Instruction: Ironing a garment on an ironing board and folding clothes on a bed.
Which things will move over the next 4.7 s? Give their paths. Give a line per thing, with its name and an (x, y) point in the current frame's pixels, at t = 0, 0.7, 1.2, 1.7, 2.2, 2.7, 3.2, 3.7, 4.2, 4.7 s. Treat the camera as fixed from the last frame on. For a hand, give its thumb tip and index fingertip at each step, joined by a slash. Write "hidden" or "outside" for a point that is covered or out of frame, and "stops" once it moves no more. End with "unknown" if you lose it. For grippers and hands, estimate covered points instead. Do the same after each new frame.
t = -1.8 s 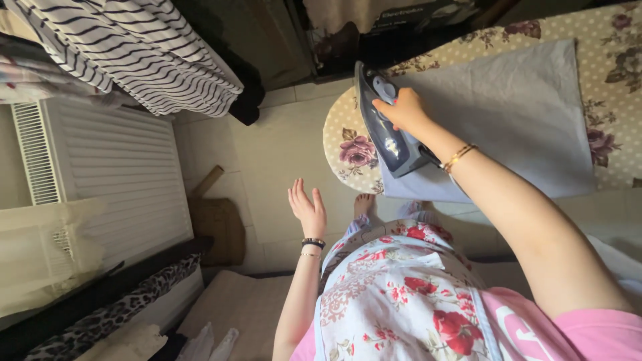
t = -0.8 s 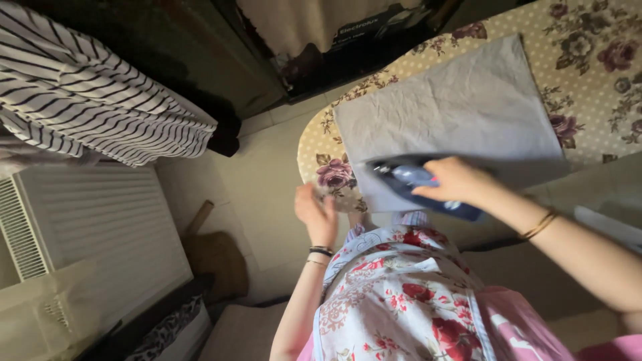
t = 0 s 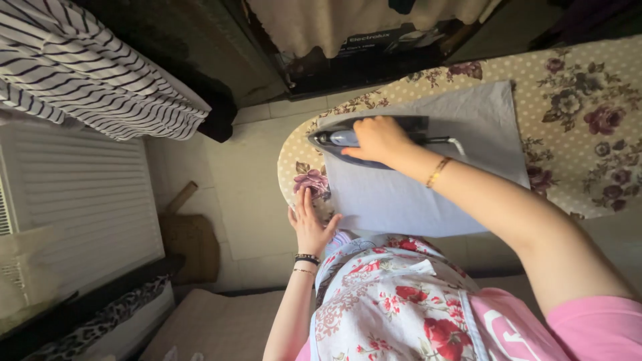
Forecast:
blue steam iron: (369, 139) (386, 199) (488, 172) (569, 116) (597, 113) (562, 87) (487, 95) (533, 104) (569, 104) (428, 116)
pale blue striped pillowcase: (421, 165) (421, 165) (421, 165) (421, 165) (436, 162) (434, 169) (433, 179) (424, 181) (434, 172) (432, 171)
left hand: (341, 215)/(306, 188) (289, 212)/(268, 192) (354, 194)/(333, 166) (347, 186)/(328, 165) (332, 121)/(323, 124) (323, 118)/(317, 124) (321, 125)/(316, 132) (318, 127)/(315, 131) (320, 122)/(316, 125) (311, 125)/(306, 125)
right hand: (345, 155)/(367, 135) (374, 222)/(388, 202) (462, 176)/(490, 165) (535, 106)/(569, 108) (529, 114)/(557, 102) (491, 113)/(515, 90) (415, 129)/(428, 108) (441, 127)/(454, 110) (516, 115)/(542, 92) (395, 135)/(413, 113)

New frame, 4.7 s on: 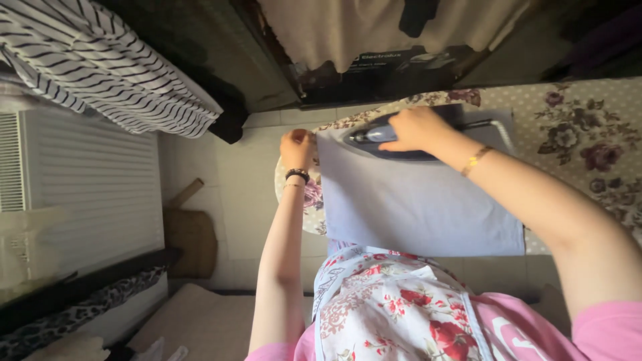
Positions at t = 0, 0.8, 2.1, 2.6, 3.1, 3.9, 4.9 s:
blue steam iron: (401, 134) (415, 157) (607, 197) (608, 187) stops
pale blue striped pillowcase: (419, 189) (420, 193) (420, 193) (406, 190) (409, 242) (415, 217) (415, 197)
left hand: (308, 133)/(303, 133) (325, 195)/(284, 169) (288, 206)/(262, 189) (336, 262)/(330, 247) (340, 321)/(337, 304) (324, 192)/(317, 198) (319, 153)/(306, 148)
right hand: (383, 151)/(403, 131) (391, 172)/(410, 153) (570, 215)/(586, 215) (465, 276)/(469, 268) (487, 334)/(485, 321) (507, 183)/(514, 184) (516, 159)/(527, 145)

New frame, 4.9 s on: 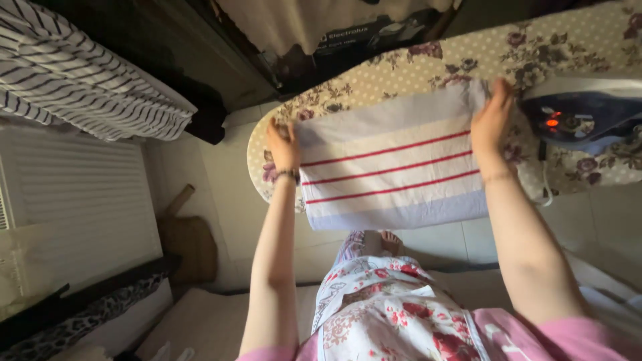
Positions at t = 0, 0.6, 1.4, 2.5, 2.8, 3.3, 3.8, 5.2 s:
blue steam iron: (584, 113) (579, 124) (381, 203) (350, 158) (347, 132) (421, 164) (462, 149) (577, 65)
pale blue striped pillowcase: (391, 158) (396, 168) (397, 159) (396, 172) (394, 165) (396, 169) (394, 163) (397, 162)
left hand: (292, 129)/(278, 126) (312, 227)/(311, 230) (313, 238)/(315, 236) (312, 243)/(313, 243) (312, 240)/(313, 241) (312, 240)/(316, 242) (309, 209)/(306, 216) (303, 189)/(298, 199)
right hand: (487, 105)/(496, 89) (560, 144)/(597, 140) (362, 215)/(378, 195) (332, 182)/(345, 155) (320, 140)/(339, 116) (394, 177)/(414, 153) (450, 159)/(467, 140) (598, 55)/(605, 69)

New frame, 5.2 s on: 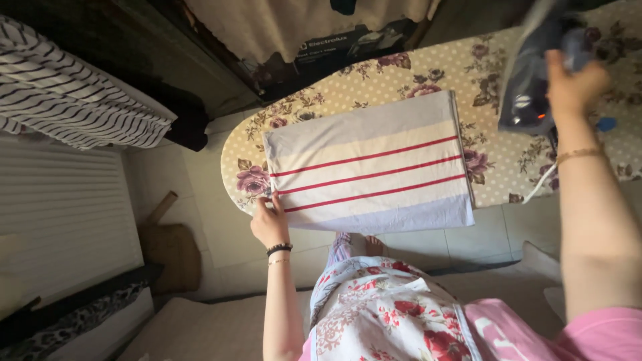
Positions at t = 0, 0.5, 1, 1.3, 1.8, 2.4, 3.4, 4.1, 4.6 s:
blue steam iron: (537, 70) (546, 122) (552, 118) (552, 118) (552, 118) (552, 118) (552, 118) (426, 145) (349, 132)
pale blue striped pillowcase: (368, 165) (371, 174) (371, 174) (370, 181) (404, 228) (352, 140) (355, 151) (365, 157) (365, 157)
left hand: (275, 194)/(271, 204) (288, 226)/(281, 221) (307, 248)/(286, 240) (300, 254)/(281, 242) (186, 198)/(189, 203) (230, 108)/(217, 104) (255, 199)/(250, 203) (265, 123)/(256, 122) (262, 114)/(257, 115)
right hand: (552, 62)/(560, 75) (559, 136)/(550, 139) (447, 231)/(455, 217) (475, 226)/(467, 218) unknown

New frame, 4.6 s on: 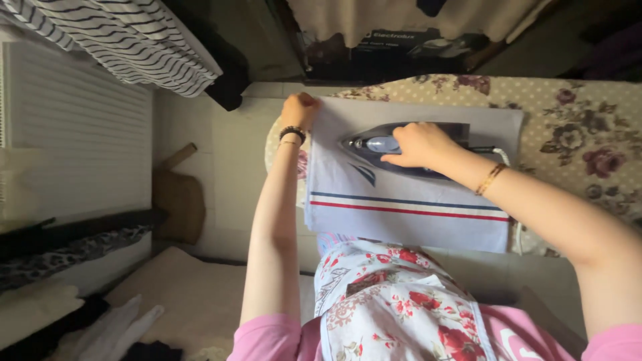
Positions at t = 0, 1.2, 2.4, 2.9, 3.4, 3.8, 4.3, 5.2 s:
blue steam iron: (406, 148) (456, 174) (627, 199) (599, 223) stops
pale blue striped pillowcase: (411, 175) (402, 169) (406, 175) (403, 178) (402, 175) (401, 167) (345, 166) (349, 167)
left hand: (319, 102)/(313, 102) (306, 100)/(308, 101) (311, 211)/(300, 210) (305, 209)/(300, 213) (308, 206)/(298, 196) (308, 152)/(301, 127) (315, 113)/(314, 114) (316, 117)/(320, 114)
right hand: (385, 160)/(406, 143) (444, 162)/(477, 165) (623, 214)/(618, 214) (541, 246)/(559, 250) (479, 231)/(493, 233) (487, 228)/(487, 230) (294, 215)/(299, 212) (389, 120)/(390, 117)

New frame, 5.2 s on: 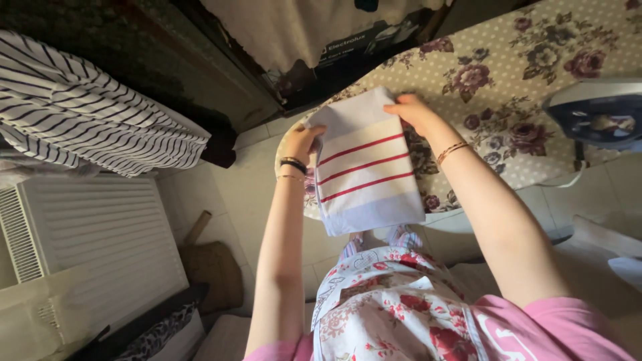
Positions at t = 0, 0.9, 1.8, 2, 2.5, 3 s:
pale blue striped pillowcase: (366, 162) (384, 170) (374, 162) (402, 182) outside outside
left hand: (319, 130)/(321, 127) (345, 207)/(343, 195) (355, 175)/(333, 152) (376, 186)/(358, 159) (535, 249)/(554, 230) (626, 303)/outside
right hand: (385, 106)/(384, 103) (443, 196)/(442, 187) (402, 145)/(422, 142) (430, 175)/(444, 172) outside outside

